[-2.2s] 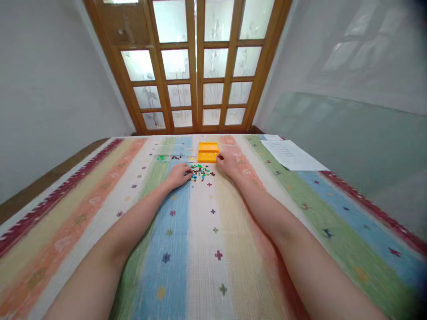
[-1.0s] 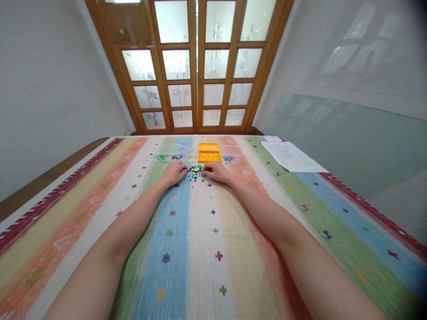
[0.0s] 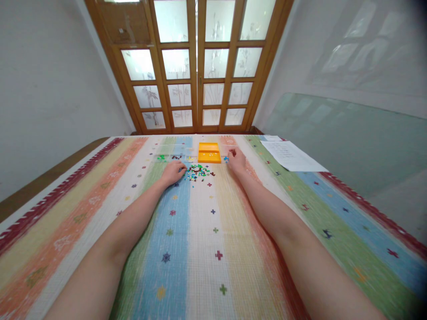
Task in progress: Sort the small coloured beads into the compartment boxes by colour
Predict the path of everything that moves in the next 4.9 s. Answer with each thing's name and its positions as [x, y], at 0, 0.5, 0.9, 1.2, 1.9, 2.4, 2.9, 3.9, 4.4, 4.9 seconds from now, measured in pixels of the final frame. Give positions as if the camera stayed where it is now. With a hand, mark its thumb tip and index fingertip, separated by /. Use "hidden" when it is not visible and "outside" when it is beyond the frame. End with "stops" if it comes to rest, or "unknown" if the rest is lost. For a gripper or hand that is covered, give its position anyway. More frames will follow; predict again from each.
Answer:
small green bead: hidden hidden hidden [182, 172] [171, 160] [160, 157] hidden hidden hidden hidden
left hand: [186, 169]/[187, 171] [178, 167]/[178, 169] [180, 175]/[179, 176] [181, 175]/[181, 176] [173, 165]/[173, 164] [162, 157]/[160, 158] [162, 157]/[157, 152] [173, 167]/[176, 166] [178, 170]/[181, 169] [180, 172]/[182, 173]
right hand: [232, 153]/[229, 151] [215, 162]/[212, 163] [214, 162]/[212, 165] [213, 163]/[211, 165] [213, 164]/[210, 166] [211, 165]/[209, 167] [200, 171]/[198, 172] [185, 178]/[181, 174] [207, 159]/[205, 156] [194, 170]/[192, 170]

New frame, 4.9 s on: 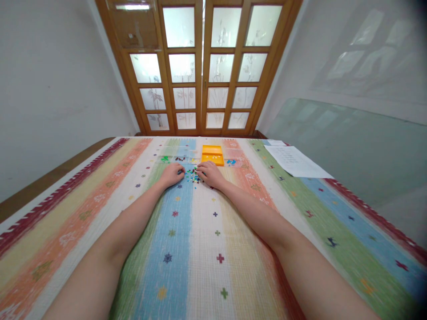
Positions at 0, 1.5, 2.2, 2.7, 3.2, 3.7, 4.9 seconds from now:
small blue bead: hidden [209, 162] [238, 155] hidden hidden hidden hidden
left hand: [183, 174]/[185, 174] [187, 172]/[191, 172] [180, 171]/[182, 170] [179, 169]/[180, 170] [178, 172]/[180, 171] [174, 168]/[176, 167] [181, 168]/[185, 168]
right hand: [197, 172]/[195, 172] [208, 163]/[208, 165] [238, 155]/[236, 157] [230, 156]/[228, 159] [224, 158]/[224, 162] [203, 172]/[202, 174] [202, 174]/[200, 174]

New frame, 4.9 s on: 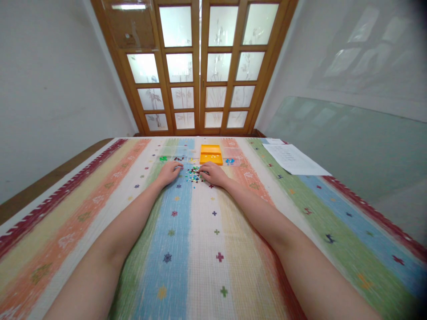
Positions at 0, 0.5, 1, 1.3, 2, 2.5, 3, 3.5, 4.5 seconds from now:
left hand: [180, 168]/[184, 167] [187, 174]/[192, 172] [182, 168]/[187, 164] [180, 169]/[181, 159] [184, 174]/[188, 174] [185, 174]/[189, 173] [184, 174]/[188, 173] [185, 174]/[189, 173] [191, 176]/[191, 177]
right hand: [200, 173]/[198, 174] [201, 171]/[201, 173] [201, 171]/[202, 173] [201, 171]/[201, 173] [201, 172]/[200, 173] [194, 181]/[187, 179] [195, 180]/[188, 178] [198, 173]/[193, 168] [198, 174]/[197, 174]

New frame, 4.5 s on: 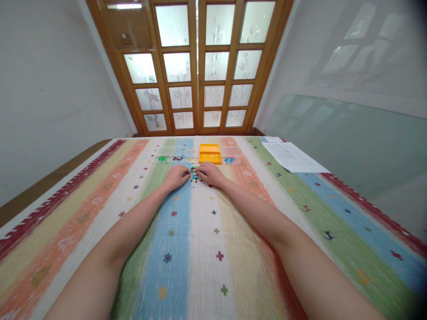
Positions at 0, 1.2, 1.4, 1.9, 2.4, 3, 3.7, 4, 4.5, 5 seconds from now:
small green bead: hidden [184, 172] [178, 165] [166, 160] hidden hidden hidden hidden hidden hidden
left hand: [190, 176]/[190, 177] [184, 174]/[185, 175] [178, 168]/[179, 169] [165, 163]/[167, 159] [169, 163]/[170, 157] [173, 167]/[175, 163] [174, 167]/[177, 166] [173, 167]/[177, 166] [174, 168]/[177, 167] [182, 172]/[186, 173]
right hand: [197, 173]/[196, 173] [193, 179]/[191, 181] [192, 178]/[193, 181] [193, 179]/[192, 182] [193, 179]/[192, 181] [199, 168]/[197, 168] [194, 177]/[190, 175] [192, 182]/[187, 182] [191, 184]/[184, 184] [192, 182]/[188, 182]

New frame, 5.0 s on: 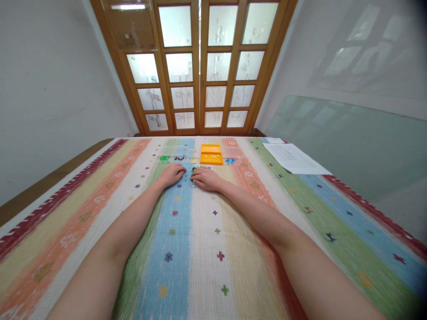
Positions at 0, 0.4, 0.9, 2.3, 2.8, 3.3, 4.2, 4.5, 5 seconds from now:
left hand: [183, 172]/[187, 173] [184, 173]/[188, 174] [184, 173]/[187, 174] [184, 173]/[187, 173] [192, 176]/[196, 169] [186, 172]/[190, 170] [184, 173]/[185, 174] [186, 174]/[186, 174] [184, 169]/[183, 170]
right hand: [193, 182]/[190, 182] [202, 167]/[199, 166] [204, 168]/[201, 163] [217, 156]/[214, 157] [232, 156]/[231, 159] [220, 159]/[218, 161] [191, 182]/[185, 177] stops

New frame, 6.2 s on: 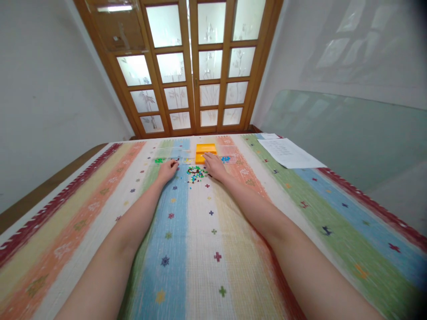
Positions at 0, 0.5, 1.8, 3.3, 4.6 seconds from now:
left hand: [177, 165]/[179, 166] [181, 168]/[183, 170] [184, 170]/[186, 170] [178, 165]/[182, 166] [172, 162]/[172, 156]
right hand: [206, 161]/[202, 157] [186, 184]/[180, 181] [225, 151]/[222, 156] [199, 167]/[200, 170] [193, 175]/[191, 174]

